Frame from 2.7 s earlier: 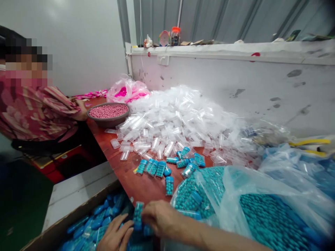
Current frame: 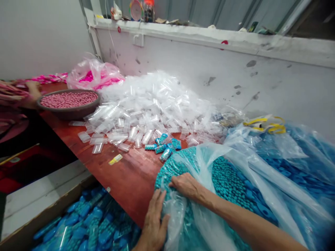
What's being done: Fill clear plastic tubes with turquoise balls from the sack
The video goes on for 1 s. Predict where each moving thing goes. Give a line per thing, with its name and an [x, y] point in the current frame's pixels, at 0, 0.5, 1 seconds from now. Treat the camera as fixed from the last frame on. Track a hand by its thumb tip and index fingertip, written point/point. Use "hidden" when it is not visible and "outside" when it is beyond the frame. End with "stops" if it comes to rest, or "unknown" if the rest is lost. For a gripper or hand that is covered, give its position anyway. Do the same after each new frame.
small cluster of filled turquoise tubes: [165, 146] [165, 146] [155, 157]
clear plastic sack of turquoise balls: [212, 195] [218, 181] [208, 175]
left hand: [166, 212]/[164, 192] [211, 207]/[209, 189] [170, 196]/[176, 189]
right hand: [170, 185]/[175, 187] [180, 157]/[179, 153] [161, 152]/[161, 150]

